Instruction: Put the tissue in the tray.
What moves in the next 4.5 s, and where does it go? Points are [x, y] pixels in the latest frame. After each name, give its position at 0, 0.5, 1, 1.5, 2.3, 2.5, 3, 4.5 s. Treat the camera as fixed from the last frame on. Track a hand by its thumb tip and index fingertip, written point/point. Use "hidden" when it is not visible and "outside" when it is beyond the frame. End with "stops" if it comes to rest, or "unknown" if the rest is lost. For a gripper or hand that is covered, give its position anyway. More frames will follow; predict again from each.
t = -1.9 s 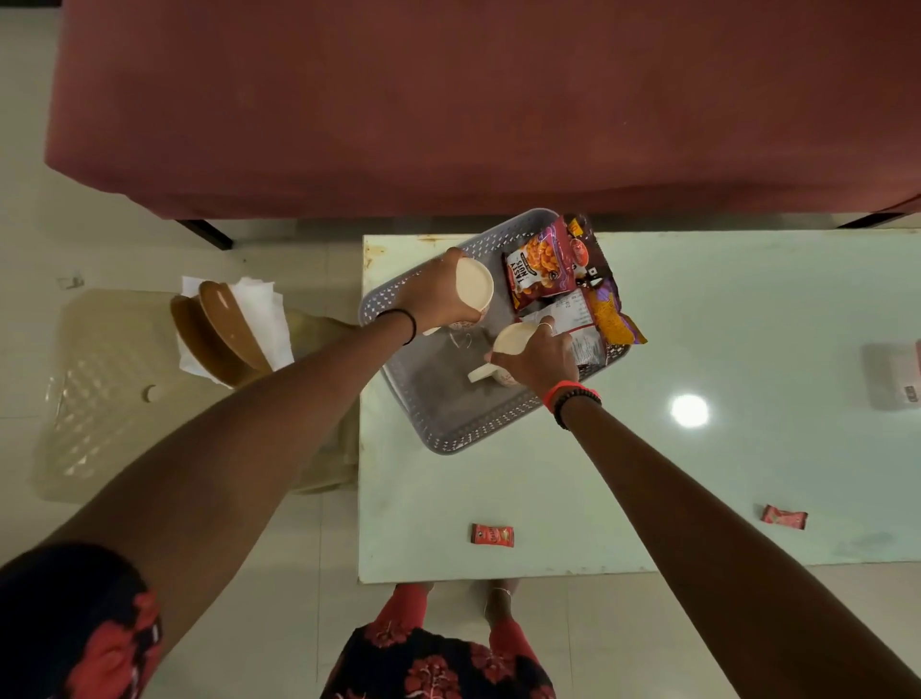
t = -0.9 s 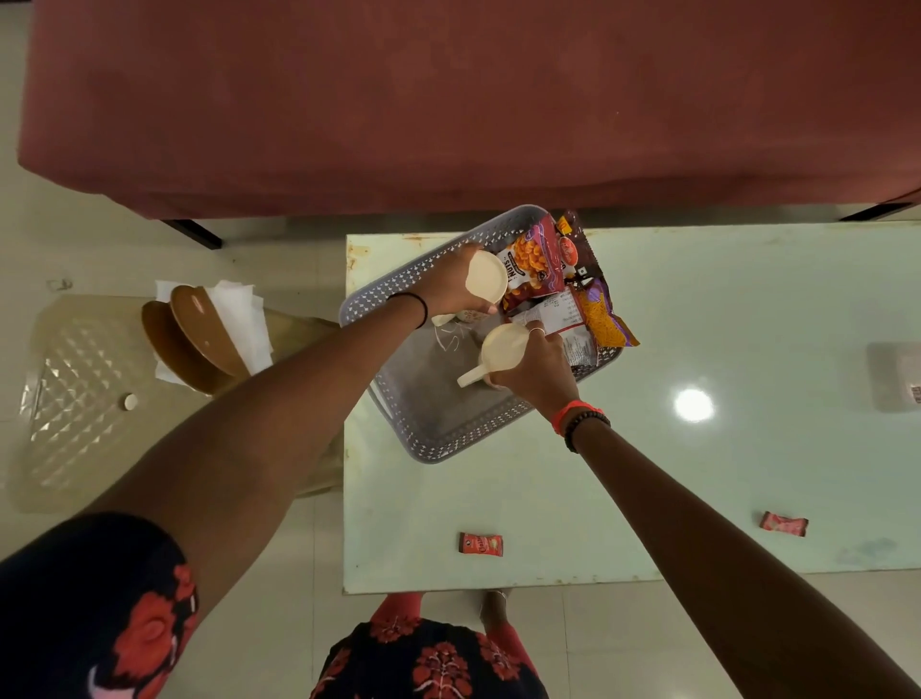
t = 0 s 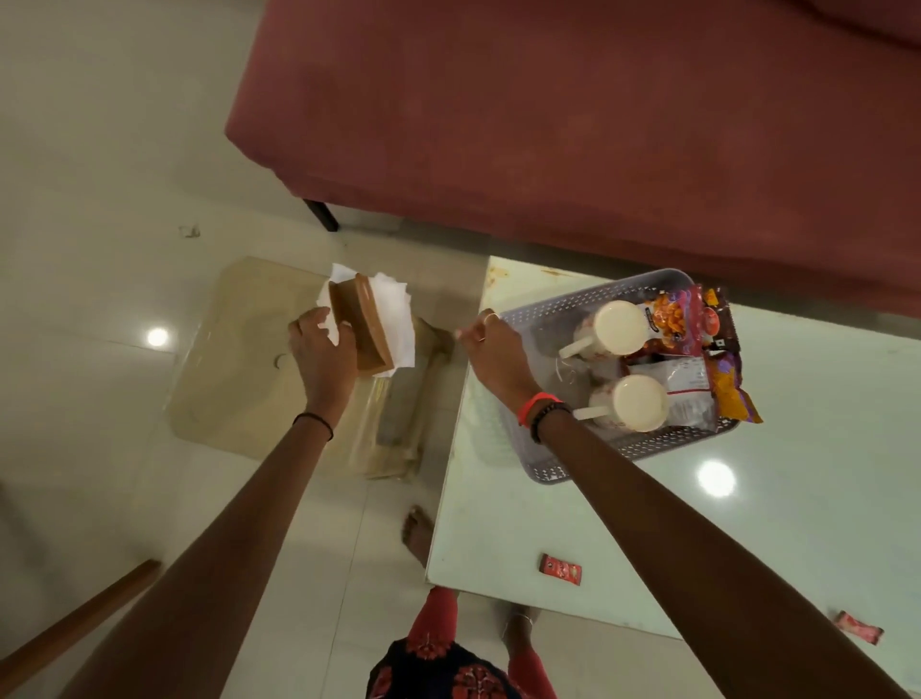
brown tissue holder: [361, 326] [357, 324] [387, 315] [539, 376] [536, 387] [538, 385] [538, 385] [543, 377]
left hand: [345, 328]/[328, 315] [346, 339]/[337, 332] [382, 328]/[373, 318] [537, 406]/[538, 402] [546, 415]/[540, 409] [547, 413]/[541, 407] [528, 392]/[518, 385] [345, 340]/[333, 344]
right hand: [451, 334]/[464, 344] [358, 327]/[372, 310] [414, 323]/[412, 302] [571, 398]/[564, 374] [569, 405]/[562, 383] [572, 403]/[563, 382] [558, 376]/[562, 366] [376, 330]/[386, 327]

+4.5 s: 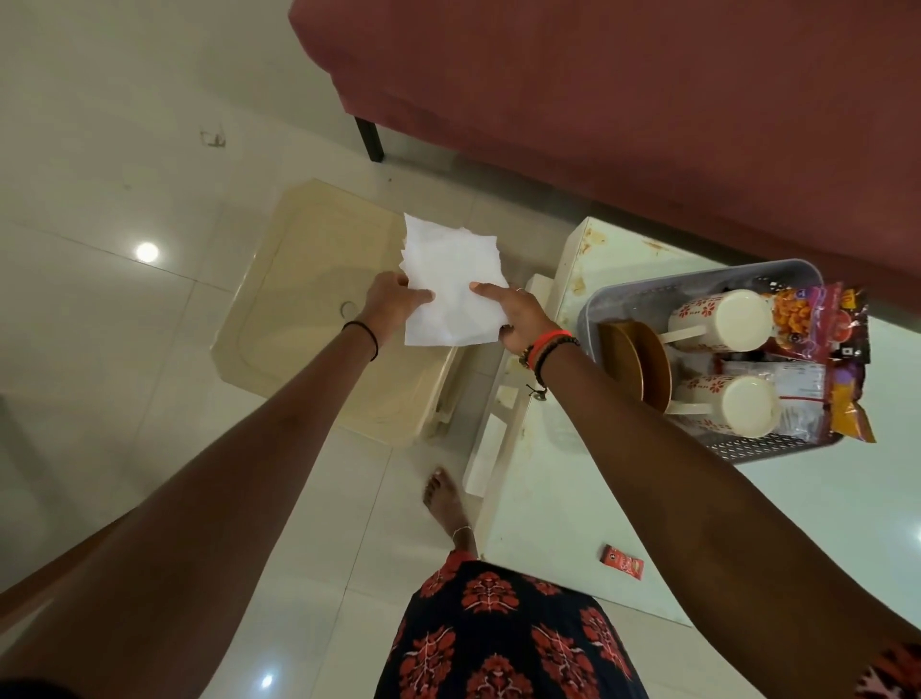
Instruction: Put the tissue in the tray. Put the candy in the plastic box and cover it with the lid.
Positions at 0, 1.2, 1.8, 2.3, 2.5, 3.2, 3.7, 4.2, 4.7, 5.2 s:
white tissues: [452, 282] [712, 441] [767, 487] [721, 494] [687, 461] [650, 377] [640, 369] stops
left hand: [432, 296]/[421, 299] [701, 436]/[688, 354] [734, 480]/[721, 444] [721, 461]/[680, 439] [688, 416]/[649, 391] [663, 333]/[656, 314] [640, 333]/[630, 305] [628, 308]/[620, 299] [610, 373]/[584, 366] [588, 384]/[590, 372]
right hand: [469, 289]/[473, 286] [725, 479]/[751, 416] [799, 512]/[818, 492] [757, 510]/[750, 492] [720, 488]/[710, 475] [656, 418]/[661, 416] [648, 418]/[652, 419] [736, 438]/[737, 442] [883, 365]/[860, 353] [872, 327]/[860, 347]

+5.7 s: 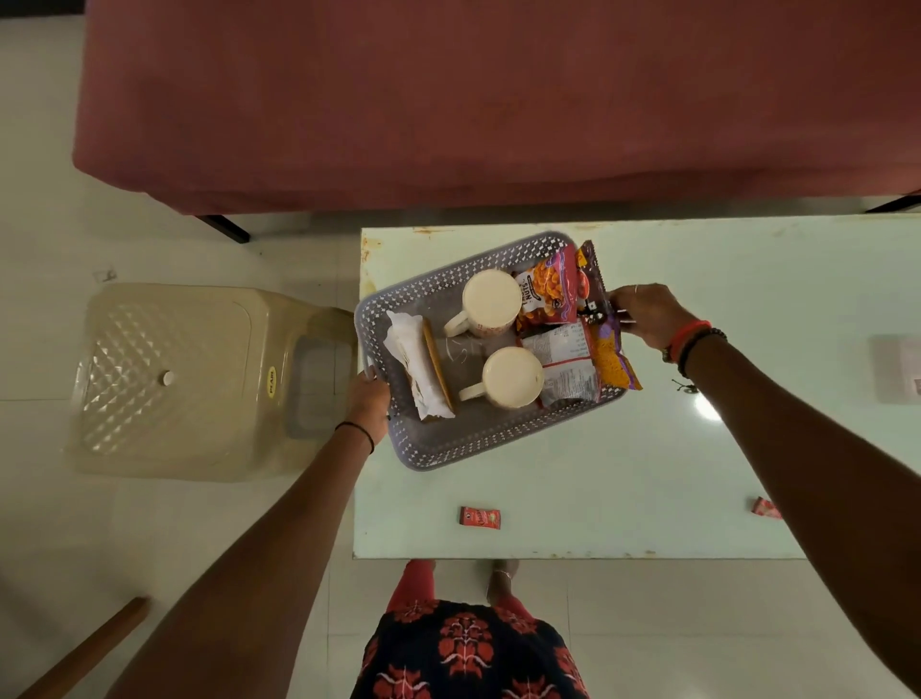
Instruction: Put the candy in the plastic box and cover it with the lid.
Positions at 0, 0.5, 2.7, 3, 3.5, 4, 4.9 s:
cream floral mug: [491, 301] [549, 382] [806, 348] [786, 332] [771, 331] stops
cream floral mug: [512, 378] [554, 490] [814, 436] [794, 414] [777, 411] stops
brown tissue holder: [433, 368] [461, 458] [725, 395] [706, 376] [689, 373] [680, 373] [680, 373]
white tissues: [414, 363] [434, 442] [718, 389] [704, 371] [691, 367] stops
gray perforated tray: [486, 350] [532, 442] [786, 398] [768, 379] [751, 375] stops
left hand: [387, 380]/[397, 376] [395, 445]/[406, 437] [677, 403]/[657, 376] [656, 383]/[643, 357] [645, 379]/[633, 355] [644, 382]/[632, 358] outside
right hand: [613, 308]/[603, 308] [708, 429]/[690, 418] outside outside/[913, 364] [920, 372]/[899, 360] [906, 372]/[880, 367] outside

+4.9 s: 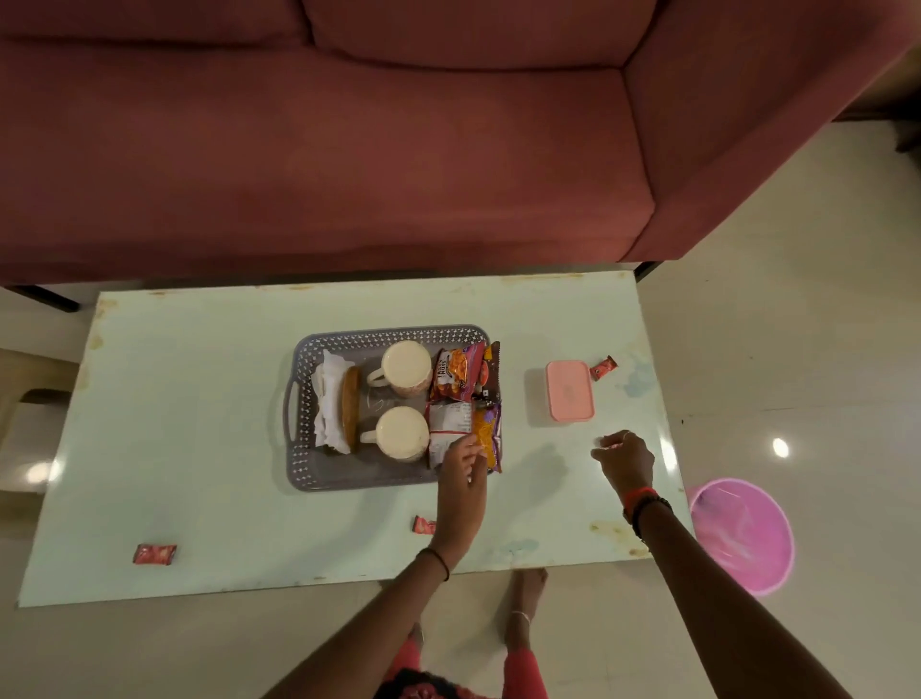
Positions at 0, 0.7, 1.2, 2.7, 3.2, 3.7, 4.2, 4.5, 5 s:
pink plastic lid: [570, 391] [572, 389] [570, 390] [580, 388] [577, 433] [519, 459] stops
red wrapped candy: [424, 526] [424, 526] [424, 526] [424, 526] [424, 526] [424, 526] [439, 523] [434, 515] [555, 467]
left hand: [482, 455]/[480, 441] [549, 382]/[539, 391] [547, 389]/[544, 397] [547, 386]/[550, 401] [533, 445]/[538, 461] [472, 510]/[489, 523] [432, 529]/[437, 502] [446, 523]/[434, 511] [565, 464]/[561, 480]
right hand: [599, 457]/[602, 449] [584, 389]/[596, 359] [581, 389]/[583, 357] [596, 382]/[596, 354] [596, 432]/[603, 435] [558, 488]/[540, 479] [641, 456]/[626, 434] [632, 451]/[625, 438] [614, 450]/[621, 452]

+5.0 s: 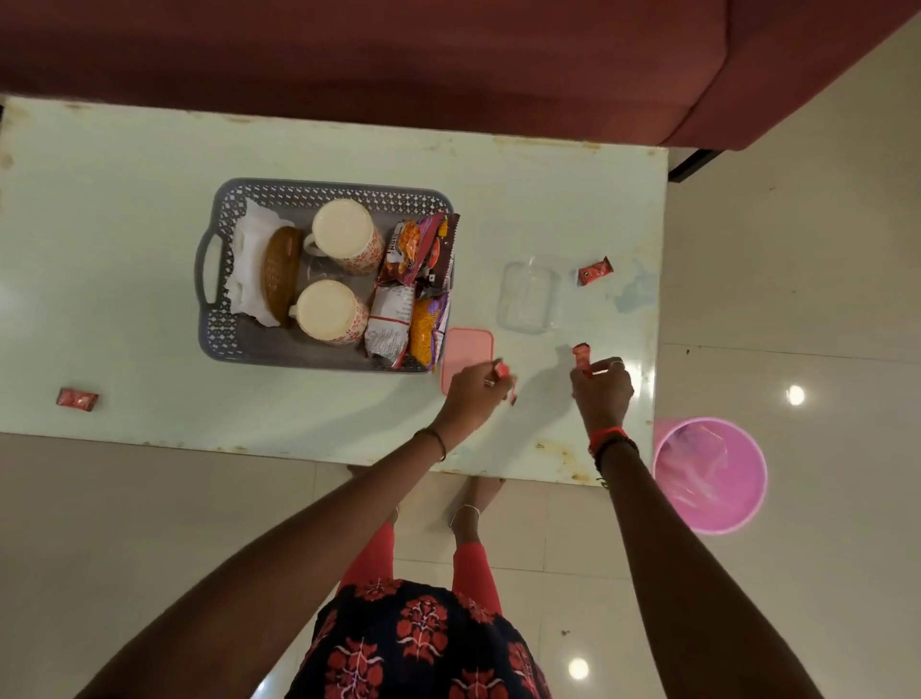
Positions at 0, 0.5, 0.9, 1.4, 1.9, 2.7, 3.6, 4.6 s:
red wrapped candy: [504, 378] [546, 294] [549, 283] stops
red wrapped candy: [583, 357] [581, 356] [572, 297] [551, 315] stops
red wrapped candy: [594, 271] [594, 271] [594, 271] [592, 276] [584, 326] [556, 300] stops
left hand: [511, 376]/[505, 392] [542, 295]/[533, 299] [525, 305]/[507, 297] [522, 297]/[509, 294] [521, 304]/[516, 301] [521, 305]/[511, 294] [234, 445]/[239, 432] [64, 403]/[70, 393]
right hand: [579, 369]/[588, 373] [594, 370]/[597, 361] [588, 295]/[578, 288] [615, 276]/[596, 256] [593, 322]/[597, 319] [570, 306]/[572, 309] [324, 441]/[320, 437] [210, 390]/[212, 390]

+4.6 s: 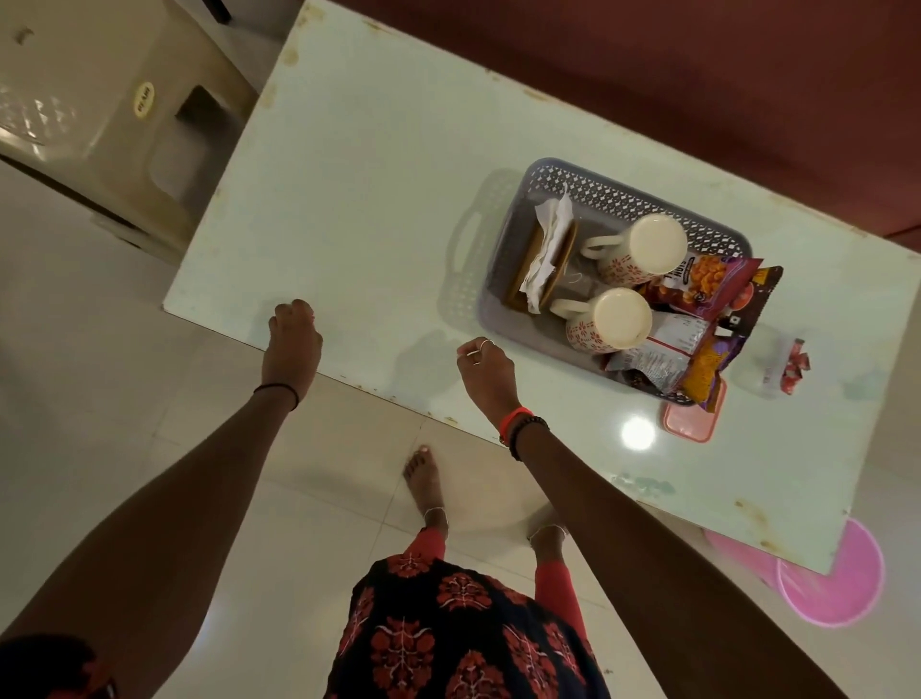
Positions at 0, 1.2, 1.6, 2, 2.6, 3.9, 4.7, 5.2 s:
pink plastic lid: [694, 411] [694, 411] [694, 411] [694, 411] [694, 409] [823, 406] [810, 369] [806, 363]
red wrapped candy: hidden [835, 374] [804, 362] [800, 362] [800, 362] hidden hidden hidden
left hand: [304, 324]/[306, 315] [855, 362]/[842, 355] [827, 360]/[822, 340] [787, 431]/[782, 428] [689, 420]/[657, 410] [777, 369]/[762, 354] [794, 374]/[786, 325] [796, 371]/[814, 320]
right hand: [467, 359]/[460, 357] [862, 411]/[845, 394] [842, 433]/[828, 418] [794, 430]/[774, 419] [727, 410]/[719, 408] [833, 436]/[840, 429] [847, 393]/[834, 381] [833, 388]/[819, 378]

